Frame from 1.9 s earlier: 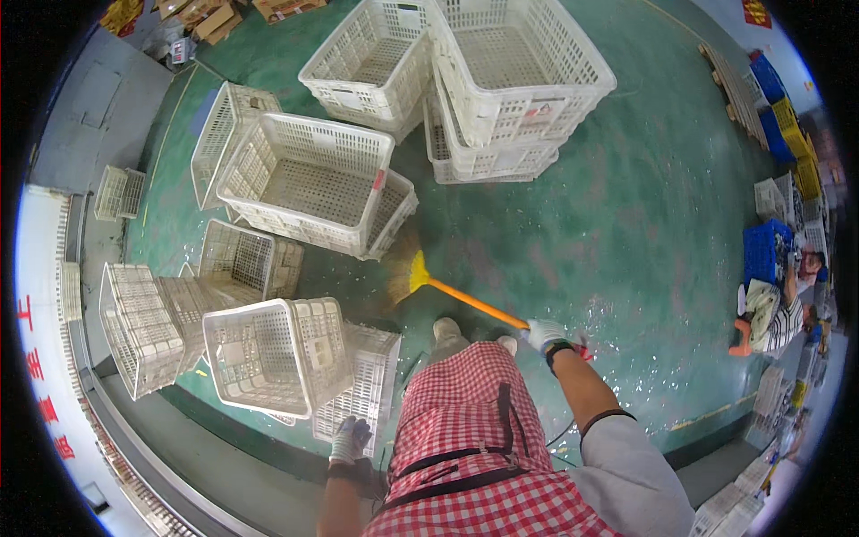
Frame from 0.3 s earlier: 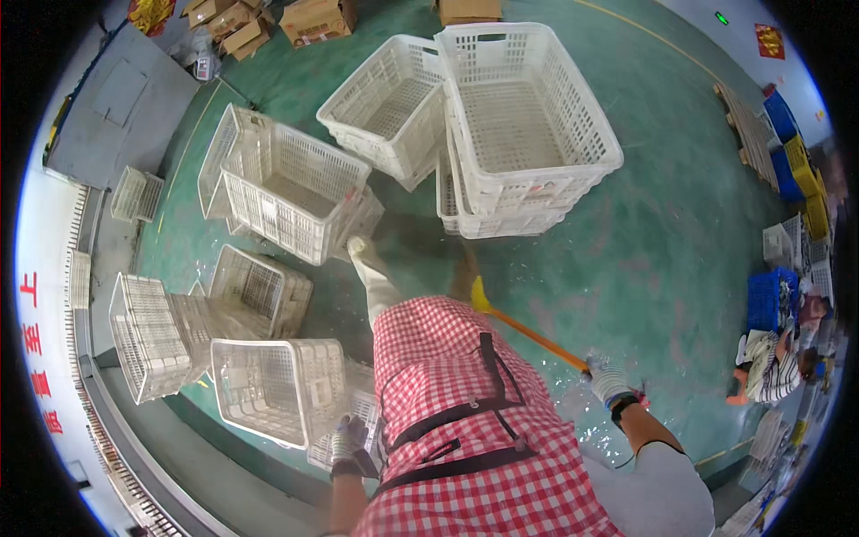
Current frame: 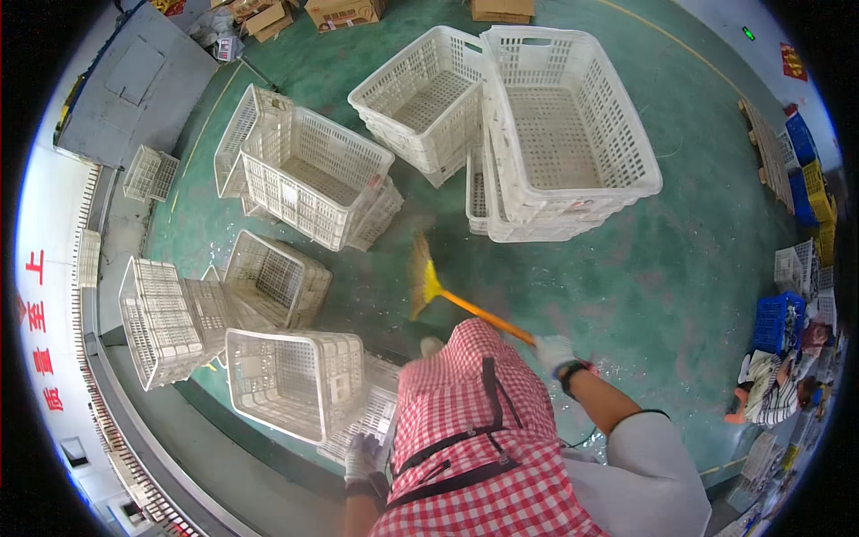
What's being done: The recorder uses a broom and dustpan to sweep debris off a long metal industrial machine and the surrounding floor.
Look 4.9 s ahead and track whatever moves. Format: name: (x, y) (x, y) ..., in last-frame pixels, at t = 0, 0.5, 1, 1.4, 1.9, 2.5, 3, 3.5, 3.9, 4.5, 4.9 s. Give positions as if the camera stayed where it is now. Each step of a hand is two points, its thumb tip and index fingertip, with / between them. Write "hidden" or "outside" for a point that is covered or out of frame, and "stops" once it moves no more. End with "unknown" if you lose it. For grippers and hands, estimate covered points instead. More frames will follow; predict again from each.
straw broom with orange handle: (448, 295) (485, 321) (431, 270) (533, 354) (510, 304) (624, 363) (622, 372) (630, 342) (565, 252) (626, 294) (620, 260)
tall stack of large white crates: (564, 137) (564, 137) (564, 137) (564, 137) (564, 137) (564, 137) (564, 137) (545, 90) (537, 80) stops
left hand: (359, 437)/(363, 435) (347, 456)/(348, 454) (334, 451)/(338, 448) (317, 432)/(321, 433) (357, 371)/(358, 371) (401, 320)/(402, 324) (466, 262)/(462, 257) (539, 106)/(522, 67) (541, 97)/(514, 83) stops
right hand: (534, 348)/(538, 344) (537, 393)/(544, 392) (487, 333)/(494, 332) (553, 427)/(557, 428) (553, 375)/(557, 374) (619, 432)/(618, 437) (612, 445)/(610, 451) (620, 447)/(619, 450) (614, 339)/(613, 340) (649, 366)/(648, 372) (656, 347)/(656, 349)

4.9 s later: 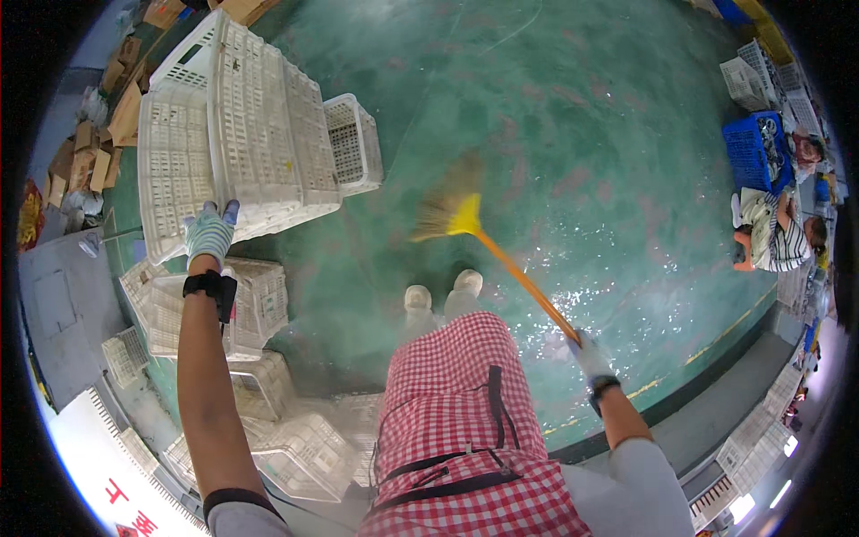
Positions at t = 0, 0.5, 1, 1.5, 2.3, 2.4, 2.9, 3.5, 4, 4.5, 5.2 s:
straw broom with orange handle: (489, 243) (555, 246) (572, 174) (328, 29) (542, 70) (506, 51) (287, 43) (564, 111) (469, 7) outside (542, 38)
tall stack of large white crates: (239, 141) (244, 125) (221, 118) (226, 131) (224, 138) (219, 135) (226, 135) (229, 147) (224, 138) (226, 85) (226, 85)
left hand: (234, 204)/(212, 208) (243, 200)/(222, 209) (240, 199)/(215, 186) (228, 182)/(221, 189) (232, 201)/(222, 197) (230, 192)/(223, 190) (230, 207)/(224, 207) (233, 215)/(228, 221) (239, 200)/(234, 210) (216, 138)/(209, 149) (215, 85)/(212, 98)
right hand: (570, 341)/(577, 334) (603, 327)/(609, 329) (627, 294)/(629, 306) (396, 46)/(403, 47) (656, 112)/(660, 108) (625, 91)/(630, 89) (342, 40)/(346, 44) (640, 160)/(653, 173) (565, 57)/(578, 76) outside (570, 64)/(580, 81)

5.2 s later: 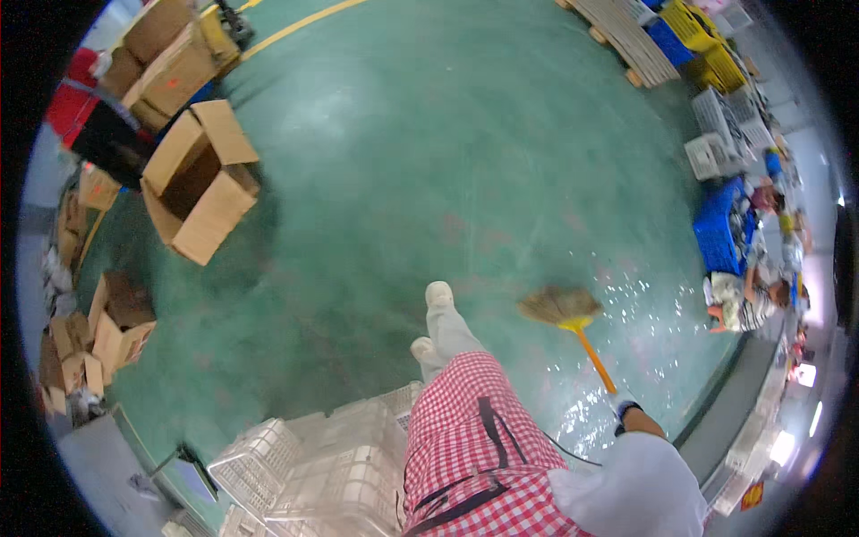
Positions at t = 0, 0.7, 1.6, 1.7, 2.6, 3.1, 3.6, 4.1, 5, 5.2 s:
straw broom with orange handle: (582, 337) (319, 243) (369, 138) (431, 126) (273, 81) (418, 76) (329, 41) (308, 26) (378, 21) (295, 15)
left hand: (371, 520)/(366, 520) (389, 500)/(393, 503) (286, 376)/(295, 384) (285, 362)/(292, 370) (227, 214)/(230, 220) (207, 212)/(214, 224) (216, 203)/(221, 213) (232, 168)/(231, 177) (253, 93)/(258, 103) (241, 101)/(247, 114)
right hand: (609, 393)/(613, 400) (449, 255)/(451, 242) (453, 172)/(466, 169) (497, 183)/(512, 182) (337, 70)/(344, 68) (472, 86)/(484, 93) (391, 45)/(407, 51) (351, 38)/(354, 43) (437, 26)/(449, 34) (353, 16)/(357, 21)

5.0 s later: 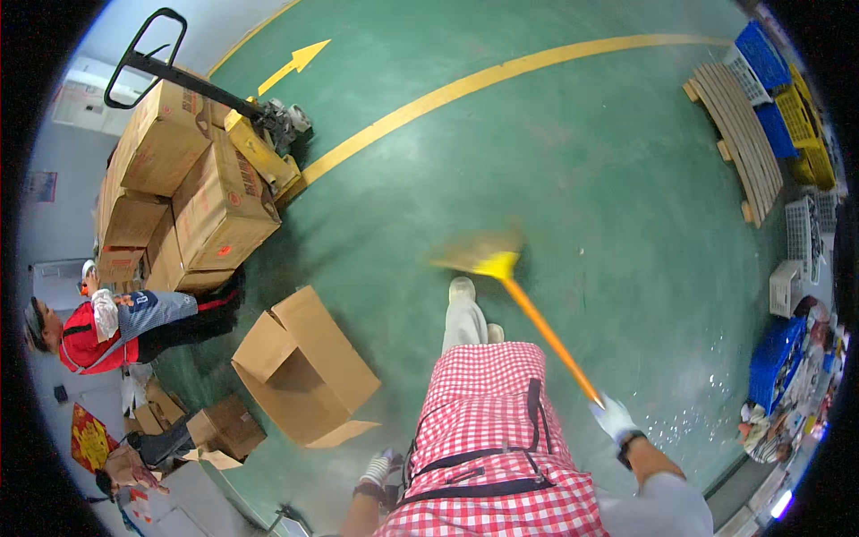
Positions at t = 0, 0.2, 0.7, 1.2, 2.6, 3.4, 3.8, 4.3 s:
straw broom with orange handle: (515, 291) (388, 274) (436, 202) (649, 369) (658, 189) (710, 294) (671, 123) (721, 205)
left hand: (391, 448)/(399, 452) (379, 452)/(388, 453) (377, 445)/(383, 449) (420, 366)/(419, 366) (497, 263)/(491, 262) (606, 225)/(594, 230) (646, 190)/(634, 196) (641, 186)/(638, 183)
right hand: (593, 407)/(600, 394) (488, 323)/(490, 312) (509, 267)/(513, 265) (650, 439)/(651, 444) (667, 287)/(667, 290) (710, 396)/(704, 396) (695, 186)/(689, 190) (722, 270)/(718, 274)

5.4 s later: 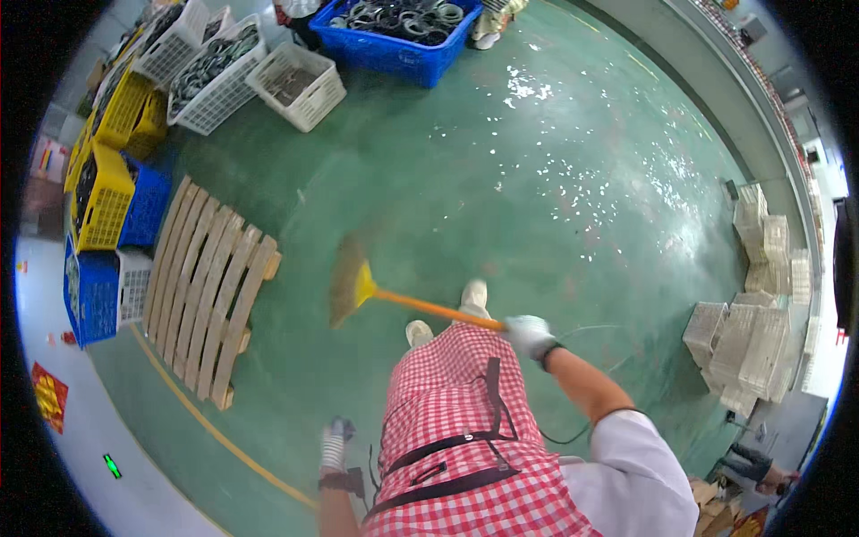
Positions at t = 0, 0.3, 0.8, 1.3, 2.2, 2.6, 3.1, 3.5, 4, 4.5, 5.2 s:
straw broom with orange handle: (391, 297) (413, 275) (632, 171) (478, 166) (388, 142) (576, 130) (457, 91) (546, 132) (599, 130) (448, 76) (613, 109)
left hand: (337, 418)/(345, 419) (322, 366)/(317, 362) (292, 149)/(281, 141) (253, 55)/(243, 49) (318, 391)/(323, 396) (302, 265)/(304, 271) (361, 222)/(358, 232) (342, 213)/(341, 220) (348, 151)/(345, 162) (353, 128)/(348, 140) (429, 115)/(422, 126)
right hand: (505, 329)/(510, 327) (490, 274)/(495, 277) (676, 217)/(685, 220) (597, 205)/(605, 208) (473, 163)/(481, 165) (628, 167)/(636, 175) (539, 136)/(544, 142) (613, 182)/(615, 191) (639, 179)/(648, 190) (520, 101)/(521, 108) (660, 140)/(667, 148)

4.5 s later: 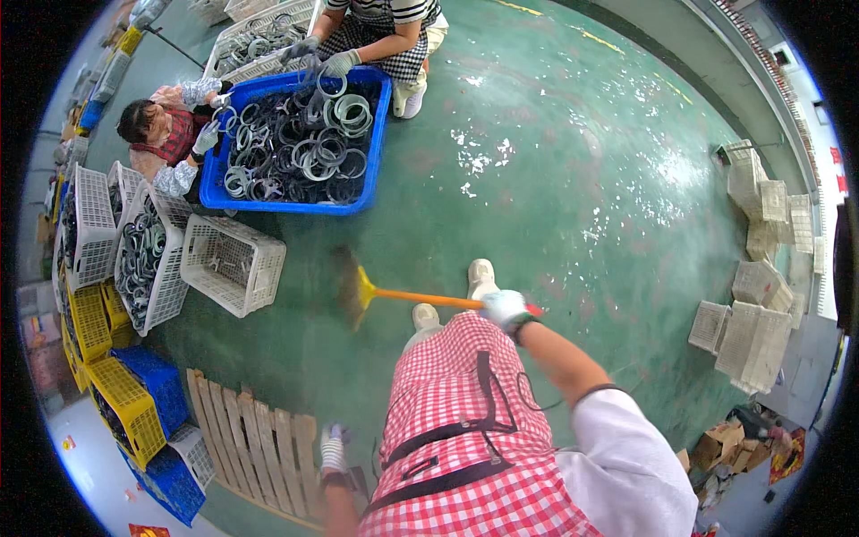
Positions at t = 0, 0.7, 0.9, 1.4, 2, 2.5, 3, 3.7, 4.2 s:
straw broom with orange handle: (389, 294) (599, 211) (626, 205) (456, 169) (565, 148) (618, 142) (472, 135) (583, 81) (554, 76)
left hand: (337, 425)/(336, 421) (398, 396)/(395, 394) (402, 403)/(399, 400) (379, 360)/(380, 360) (414, 319)/(411, 321) (452, 279)/(449, 282) (454, 278)/(452, 289) (478, 212)/(471, 221) (531, 237)/(522, 245)
right hand: (486, 304)/(489, 306) (660, 266)/(666, 270) (687, 267)/(694, 275) (559, 192)/(568, 191) (635, 195)/(642, 203) (700, 204)/(707, 212) (543, 136)/(546, 137) (649, 113)/(657, 119) (656, 93)/(663, 100)

